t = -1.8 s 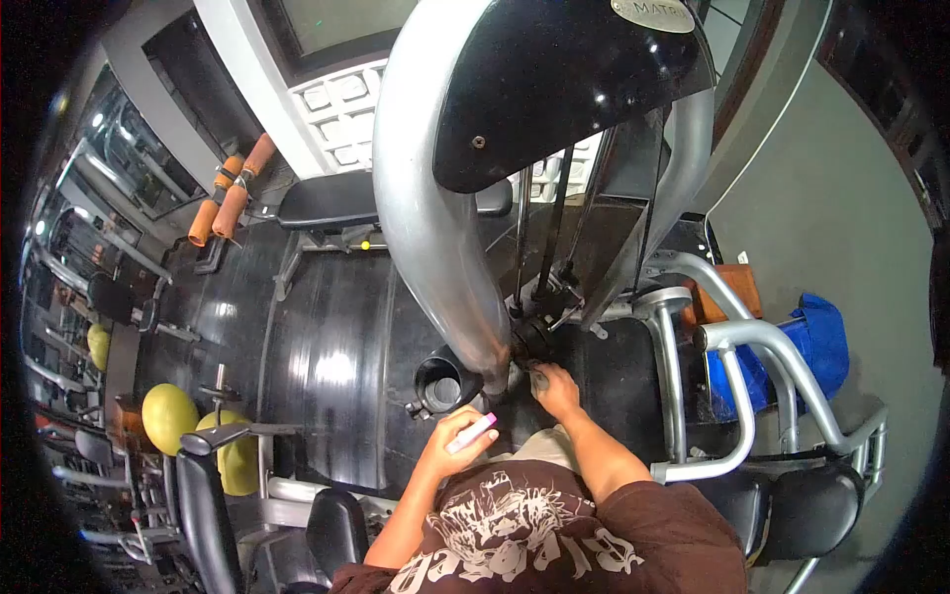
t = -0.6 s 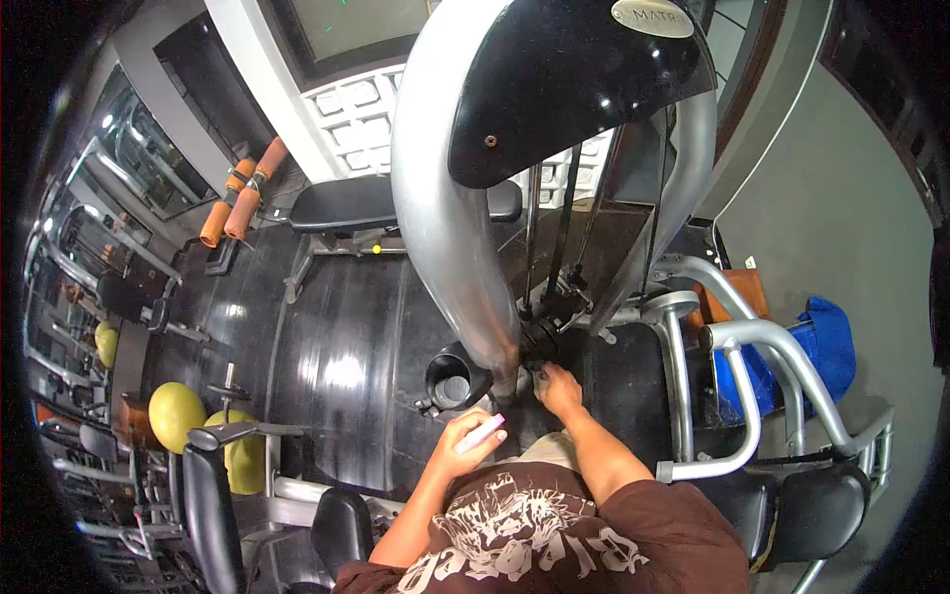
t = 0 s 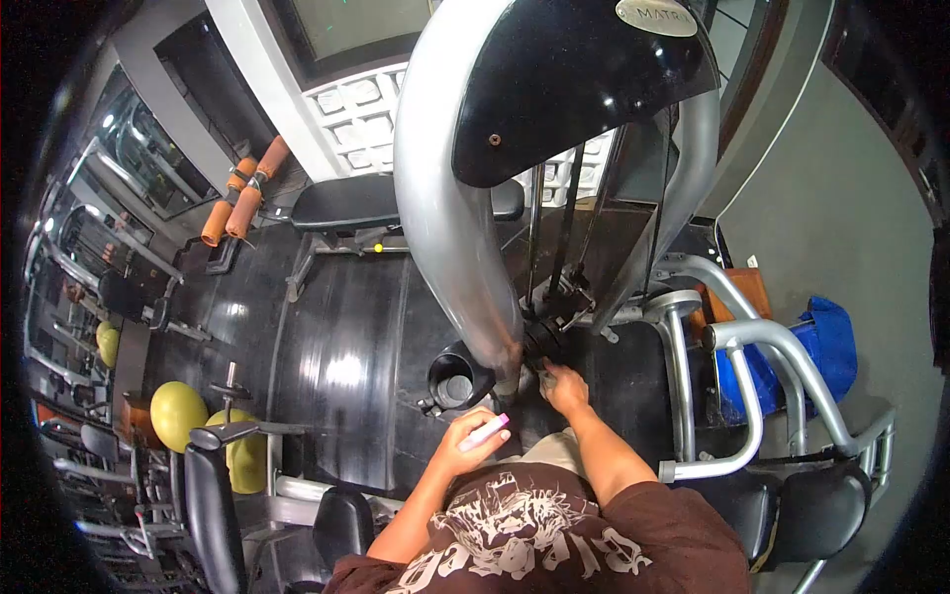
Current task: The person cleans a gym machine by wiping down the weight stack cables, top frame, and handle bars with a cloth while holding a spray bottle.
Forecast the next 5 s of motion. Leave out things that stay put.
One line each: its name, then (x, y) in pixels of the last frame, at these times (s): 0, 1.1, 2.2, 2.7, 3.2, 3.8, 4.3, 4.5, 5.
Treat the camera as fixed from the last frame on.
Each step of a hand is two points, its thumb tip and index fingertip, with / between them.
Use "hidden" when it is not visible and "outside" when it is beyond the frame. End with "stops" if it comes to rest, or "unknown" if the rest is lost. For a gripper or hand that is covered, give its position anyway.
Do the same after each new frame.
spray bottle with pink nozzle: (482, 434) (491, 425) (492, 430) (496, 428) (499, 432) (483, 430) (485, 437) (489, 432) (502, 430)
olive-grey cleaning cloth: (545, 377) (534, 356) (559, 372) (537, 360) (529, 336) (549, 356) (560, 385) (562, 360) (557, 368)
left hand: (506, 436)/(501, 430) (517, 428)/(506, 423) (513, 430)/(502, 426) (517, 431)/(509, 423) (521, 433)/(514, 425) (506, 432)/(499, 426) (508, 441)/(501, 435) (511, 436)/(503, 432) (525, 431)/(515, 428)
right hand: (547, 383)/(546, 363) (535, 362)/(536, 342) (556, 374)/(560, 363) (541, 373)/(541, 351) (530, 340)/(532, 321) (545, 358)/(549, 341) (558, 385)/(571, 375) (559, 359)/(568, 344) (558, 378)/(564, 359)

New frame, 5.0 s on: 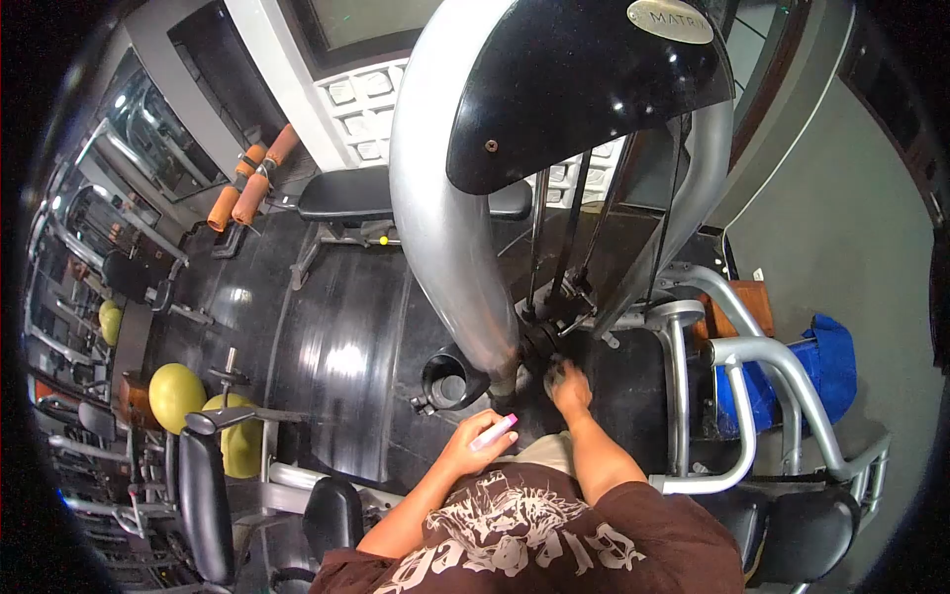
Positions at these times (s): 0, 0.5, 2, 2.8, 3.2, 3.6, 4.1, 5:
spray bottle with pink nozzle: (493, 434) (506, 414) (502, 418) (482, 425) (478, 424) (481, 426) (486, 424) (498, 420)
olive-grey cleaning cloth: (554, 373) (569, 331) (538, 331) (539, 338) (570, 366) (544, 342) (563, 340) (591, 334)
left hand: (516, 437)/(506, 433) (529, 415)/(509, 413) (522, 415)/(510, 416) (503, 423)/(493, 420) (498, 425)/(488, 422) (502, 427)/(492, 424) (508, 426)/(499, 422) (516, 423)/(500, 421)
right hand: (554, 383)/(562, 364) (571, 324)/(582, 314) (538, 342)/(539, 320) (540, 339)/(542, 322) (566, 371)/(573, 354) (544, 348)/(548, 331) (561, 341)/(568, 320) (592, 321)/(600, 316)

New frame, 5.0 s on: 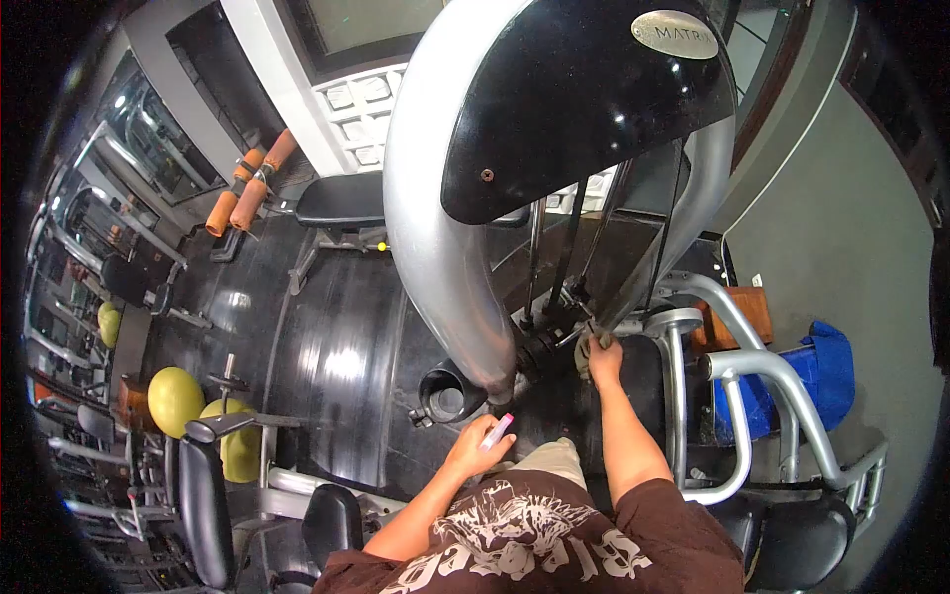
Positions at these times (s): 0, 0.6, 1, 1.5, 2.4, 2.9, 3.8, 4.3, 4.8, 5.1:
spray bottle with pink nozzle: (496, 434) (487, 437) (483, 441) (477, 442) (481, 434) (476, 433) (475, 433) (476, 434) (474, 434) (486, 437)
olive-grey cleaning cloth: (589, 346) (538, 372) (527, 367) (551, 352) (531, 378) (528, 385) (567, 351) (565, 376) (541, 401) (574, 366)
left hand: (514, 437)/(498, 435) (505, 442)/(495, 439) (502, 446)/(493, 438) (496, 449)/(486, 442) (503, 439)/(493, 431) (501, 435)/(491, 432) (501, 439)/(490, 435) (502, 440)/(491, 434) (499, 441)/(487, 435) (517, 444)/(499, 435)
right hand: (590, 333)/(598, 328) (538, 375)/(539, 355) (525, 371)/(527, 357) (548, 351)/(556, 338) (536, 388)/(537, 367) (537, 388)/(536, 367) (564, 352)/(571, 336) (566, 382)/(572, 362) (544, 406)/(546, 389) (577, 359)/(585, 351)

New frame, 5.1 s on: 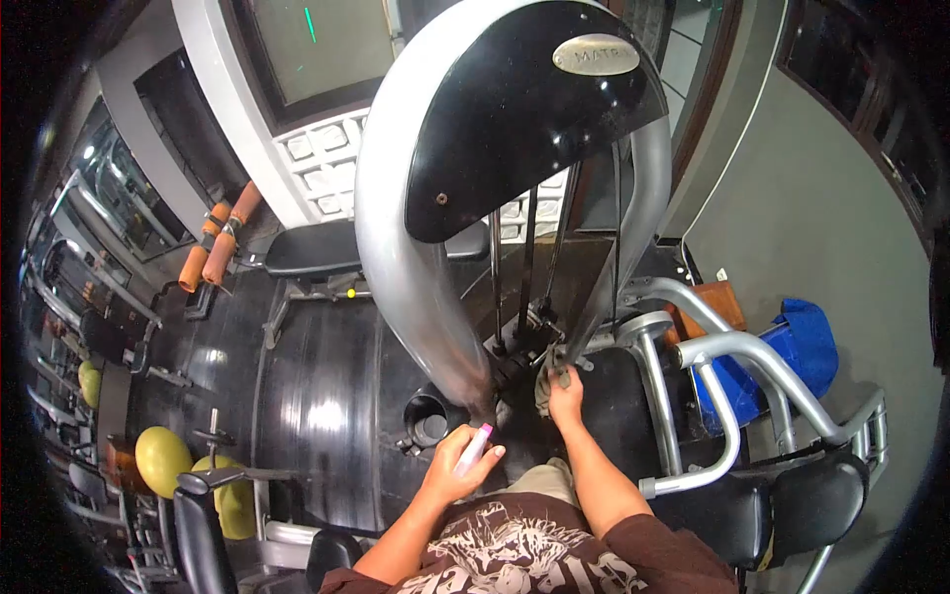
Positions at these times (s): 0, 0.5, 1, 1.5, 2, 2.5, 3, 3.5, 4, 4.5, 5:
spray bottle with pink nozzle: (472, 450) (492, 401) (515, 350) (508, 351) (495, 363) (498, 349) (498, 363) (498, 368) stops
olive-grey cleaning cloth: (549, 379) (569, 328) (572, 300) (550, 276) (514, 294) (504, 243) (519, 224) (521, 221) (509, 248) (506, 287) (498, 261)
left hand: (503, 452)/(484, 447) (526, 385)/(498, 394) (544, 324)/(517, 340) (542, 330)/(518, 331) (526, 350)/(516, 342) (530, 337)/(514, 326) (526, 351)/(517, 344) stops
right hand: (550, 372)/(557, 363) (575, 310)/(577, 301) (572, 289)/(571, 284) (541, 271)/(548, 252) (517, 300)/(503, 281) (517, 259)/(497, 234) (518, 231)/(510, 199) (523, 226)/(513, 191) (519, 267)/(508, 238) (513, 299)/(491, 276) (507, 275)/(491, 248)

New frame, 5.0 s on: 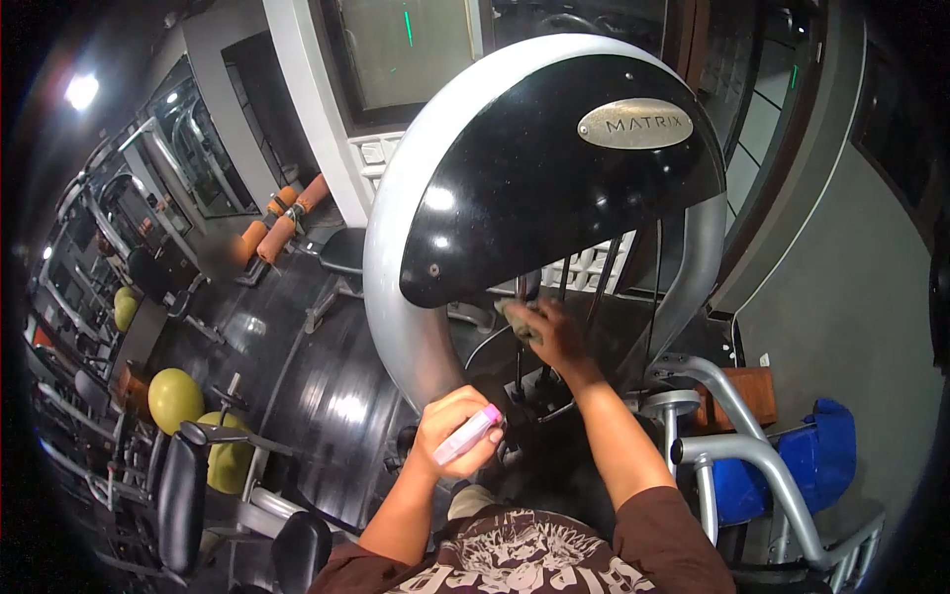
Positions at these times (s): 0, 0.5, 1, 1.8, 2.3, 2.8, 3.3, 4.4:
olive-grey cleaning cloth: (518, 318) (535, 276) (514, 314) (513, 310) (512, 307) (525, 334) (519, 317) (520, 335)
right hand: (526, 333)/(513, 305) (529, 276)/(524, 239) (522, 330)/(511, 302) (519, 269)/(526, 240) (513, 312)/(513, 285) (522, 326)/(531, 319) (515, 311)/(533, 303) (516, 330)/(528, 327)

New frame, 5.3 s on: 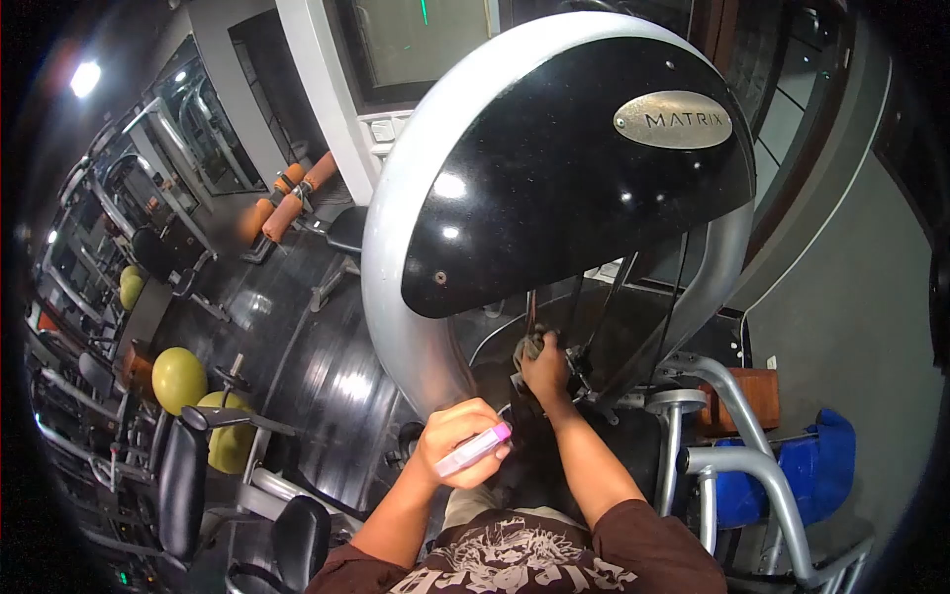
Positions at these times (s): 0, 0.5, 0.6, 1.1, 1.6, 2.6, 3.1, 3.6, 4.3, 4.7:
spray bottle with pink nozzle: (472, 450) (474, 449) (475, 450) (478, 448) (490, 449) (574, 353) (514, 410) (517, 412) (509, 415) (507, 418)
olive-grey cleaning cloth: (530, 347) (527, 349) (527, 374) (541, 340) (619, 311) (672, 278) (612, 269) (613, 265) (610, 266) (655, 253)
left hand: (502, 444)/(502, 434) (504, 444)/(505, 434) (503, 447)/(504, 435) (507, 441)/(507, 432) (518, 443)/(519, 432) (601, 342)/(588, 343) (545, 410)/(549, 396) (547, 415)/(552, 401) (541, 420)/(545, 407) (538, 422)/(543, 408)
right hand: (526, 348)/(543, 335) (521, 344)/(540, 342) (524, 364)/(539, 362) (544, 314)/(533, 319) (624, 289)/(627, 280) (666, 265)/(679, 255) (601, 261)/(616, 247) (603, 260)/(619, 235) (595, 259)/(617, 234) (646, 241)/(666, 223)

